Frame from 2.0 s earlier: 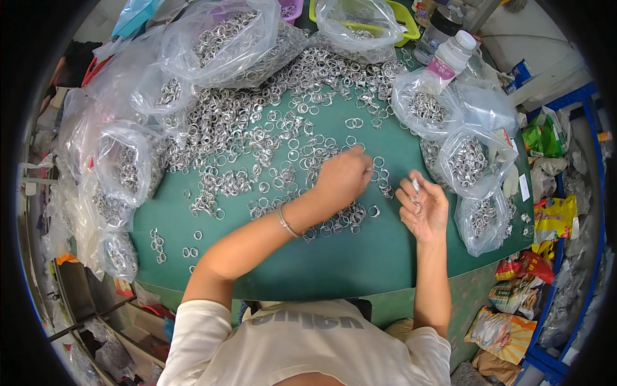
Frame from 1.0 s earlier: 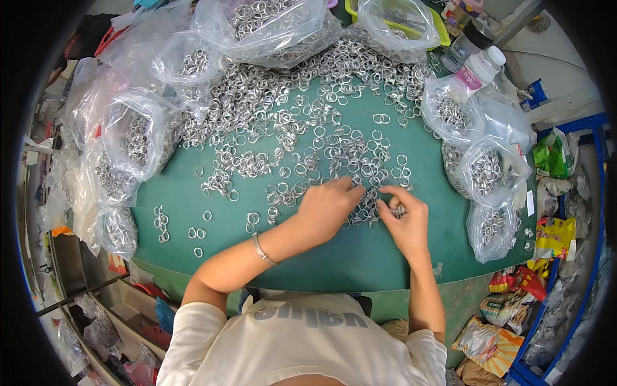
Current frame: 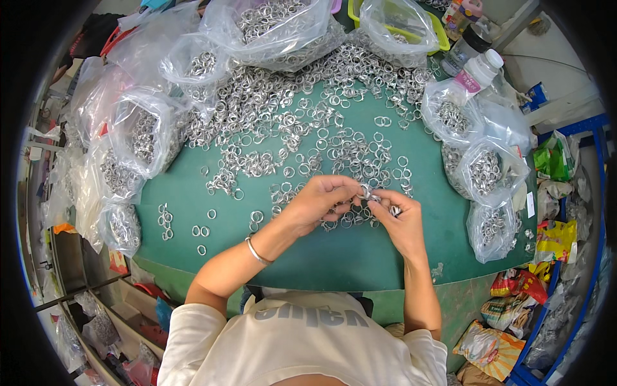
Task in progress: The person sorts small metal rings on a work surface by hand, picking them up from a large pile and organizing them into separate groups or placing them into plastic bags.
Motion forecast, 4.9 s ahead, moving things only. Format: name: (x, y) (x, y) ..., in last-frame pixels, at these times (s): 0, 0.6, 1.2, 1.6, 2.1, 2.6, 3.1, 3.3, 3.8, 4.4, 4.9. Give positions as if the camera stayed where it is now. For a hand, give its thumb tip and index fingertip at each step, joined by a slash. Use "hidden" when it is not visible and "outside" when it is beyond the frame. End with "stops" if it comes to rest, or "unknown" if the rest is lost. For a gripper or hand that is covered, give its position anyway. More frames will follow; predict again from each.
bunch of silver rings: (393, 209) (400, 202) (409, 195) (388, 215) (370, 229) (365, 194) (373, 224) (355, 227) (340, 246) (339, 240) (328, 251)
bunch of silver rings: (339, 205) hidden hidden hidden hidden hidden (307, 203) (303, 218) (289, 243) (279, 248) (283, 249)
left hand: (355, 188)/(362, 193) (334, 180)/(337, 173) (344, 170)/(337, 167) (314, 183)/(316, 175) (315, 211)/(315, 204) (336, 193)/(336, 178) (325, 202)/(335, 192) (322, 223)/(329, 206) (284, 205)/(314, 208) (269, 215)/(297, 206) (268, 216)/(307, 203)
right hand: (369, 206)/(370, 194) (385, 195)/(389, 187) (418, 187)/(410, 177) (372, 207)/(372, 199) (361, 225)/(362, 213) (357, 190)/(358, 177) (362, 201)/(352, 194) (331, 226)/(329, 212) (341, 224)/(332, 225) (349, 223)/(340, 217) (309, 239)/(299, 220)

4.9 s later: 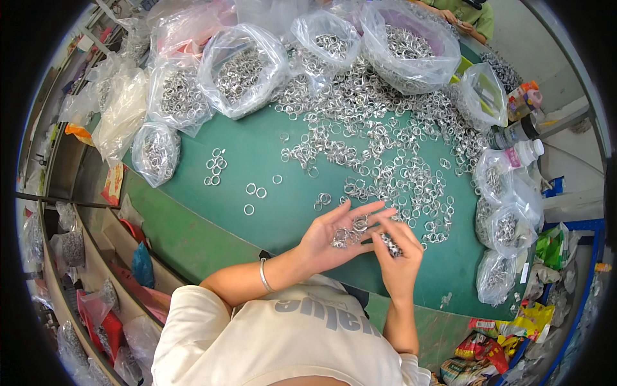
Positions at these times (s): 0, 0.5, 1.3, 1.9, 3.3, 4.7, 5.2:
bunch of silver rings: (391, 247) (405, 234) (387, 236) (392, 231) (391, 231) (408, 221) (349, 210)
bunch of silver rings: (347, 234) (344, 235) (348, 237) (343, 221) (343, 221) hidden (342, 214)
left hand: (349, 200)/(383, 202) (357, 229)/(381, 205) (364, 227)/(382, 206) (368, 226)/(370, 219) (361, 225)/(364, 228) (352, 174)/(359, 173) (347, 185)/(362, 193)
right hand: (375, 233)/(379, 213) (387, 228)/(387, 224) (371, 227)/(371, 216) (376, 225)/(374, 220) (371, 226)/(375, 220) (418, 208)/(410, 206) (355, 211)/(362, 186)

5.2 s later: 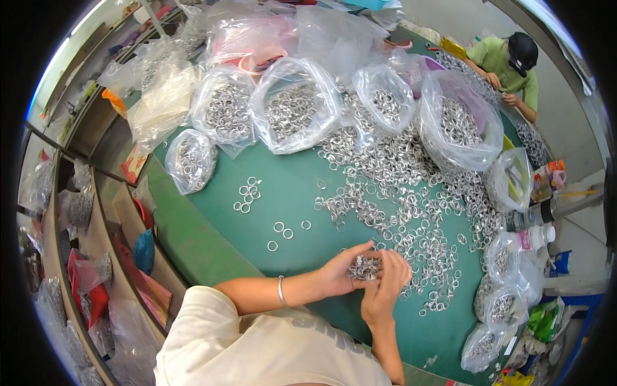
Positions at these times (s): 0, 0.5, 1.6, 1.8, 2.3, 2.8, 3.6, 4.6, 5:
small bunch of silver rings: hidden hidden hidden (433, 247) (432, 258) (433, 265) (401, 272) (401, 270) (388, 272)
small bunch of silver rings: hidden hidden hidden (389, 205) (394, 226) (385, 227) (358, 259) (336, 258) (327, 257)
left hand: (370, 244)/(382, 254) (292, 104)/(291, 94) (390, 215)/(402, 205) (388, 213)/(397, 202) (388, 233)/(400, 218) (389, 230)/(391, 232) (377, 270)/(386, 253) (332, 248)/(337, 234) (330, 254)/(338, 243)
right hand: (373, 273)/(385, 251) (401, 269)/(405, 259) (423, 221)/(423, 215) (431, 249)/(433, 238) (422, 254)/(423, 249) (427, 258)/(433, 253) (383, 265)/(384, 262) (391, 269)/(400, 261) (390, 255)/(376, 262)

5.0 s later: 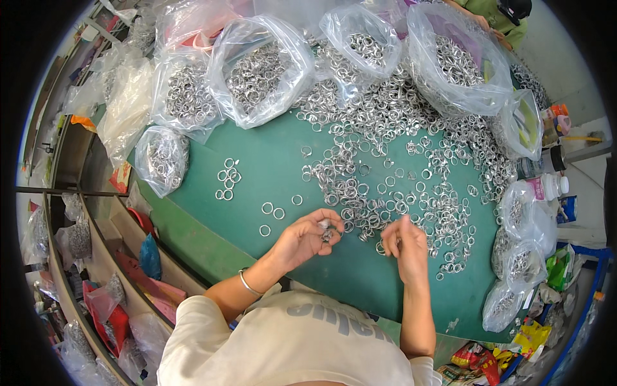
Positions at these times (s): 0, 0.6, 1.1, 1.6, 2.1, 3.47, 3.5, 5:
small bunch of silver rings: (397, 240) (400, 206) (402, 184) hidden hidden hidden hidden hidden
left hand: (329, 230)/(336, 215) (333, 213)/(336, 206) (336, 172)/(334, 154) (330, 206)/(329, 187) (310, 185)/(309, 172) (349, 236)/(380, 220) (348, 236)/(378, 220) (433, 152)/(438, 147)
right hand: (398, 221)/(382, 230) (386, 201)/(391, 195) (397, 178)/(393, 169) (358, 176)/(359, 166) (355, 205)/(356, 192) (416, 230)/(415, 215) (427, 225)/(427, 209) (448, 172)/(448, 165)

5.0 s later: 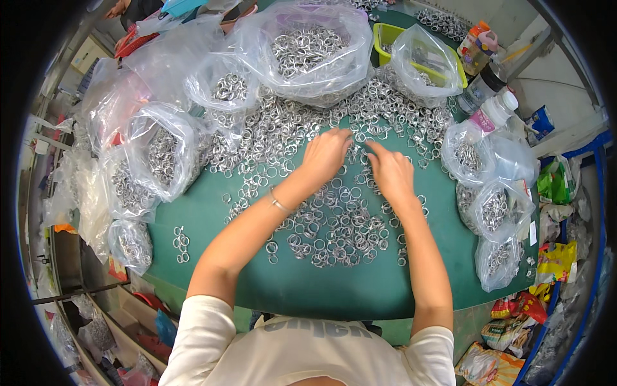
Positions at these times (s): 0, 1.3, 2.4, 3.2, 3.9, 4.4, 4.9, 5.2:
left hand: (346, 144)/(349, 136) (314, 195)/(310, 190) (321, 265)/(329, 253) (299, 265)/(300, 245) (281, 263)/(277, 245) (271, 242)/(268, 223) (267, 245)/(261, 226) (265, 247)/(258, 232)
right hand: (369, 155)/(369, 148) (357, 224)/(346, 214) (424, 229)/(429, 224) (406, 250)/(409, 243) (338, 258)/(336, 247) (342, 242)/(338, 230) (342, 233)/(338, 228) (312, 224)/(307, 216)

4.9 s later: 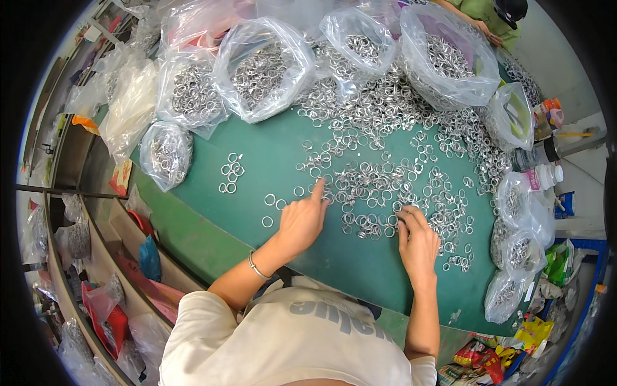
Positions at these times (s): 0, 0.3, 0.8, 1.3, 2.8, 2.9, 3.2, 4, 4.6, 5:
small bunch of silver rings: hidden hidden hidden (364, 223) (363, 247) (363, 246) (363, 242) hidden hidden hidden
small silver ring piece: hidden hidden hidden (342, 200) (147, 150) (149, 149) (146, 148) (141, 149) stops
silver ring: hidden hidden hidden (298, 192) (298, 192) (298, 192) (298, 192) (298, 192) (297, 192) (284, 194)
left hand: (327, 206)/(328, 186) (325, 208)/(326, 190) (301, 208)/(298, 191) (330, 215)/(331, 193) (149, 150)/(149, 151) (153, 149)/(152, 149) (146, 152)/(145, 153) (263, 214)/(270, 203) (283, 208)/(294, 194) (276, 226)/(291, 212)
right hand: (403, 222)/(400, 216) (382, 202)/(381, 194) (341, 175)/(343, 176) (357, 198)/(348, 202) (355, 226)/(352, 226) (354, 225)/(351, 223) (354, 221)/(351, 221) (336, 220)/(333, 205) (365, 220)/(360, 206) (352, 217)/(349, 208)

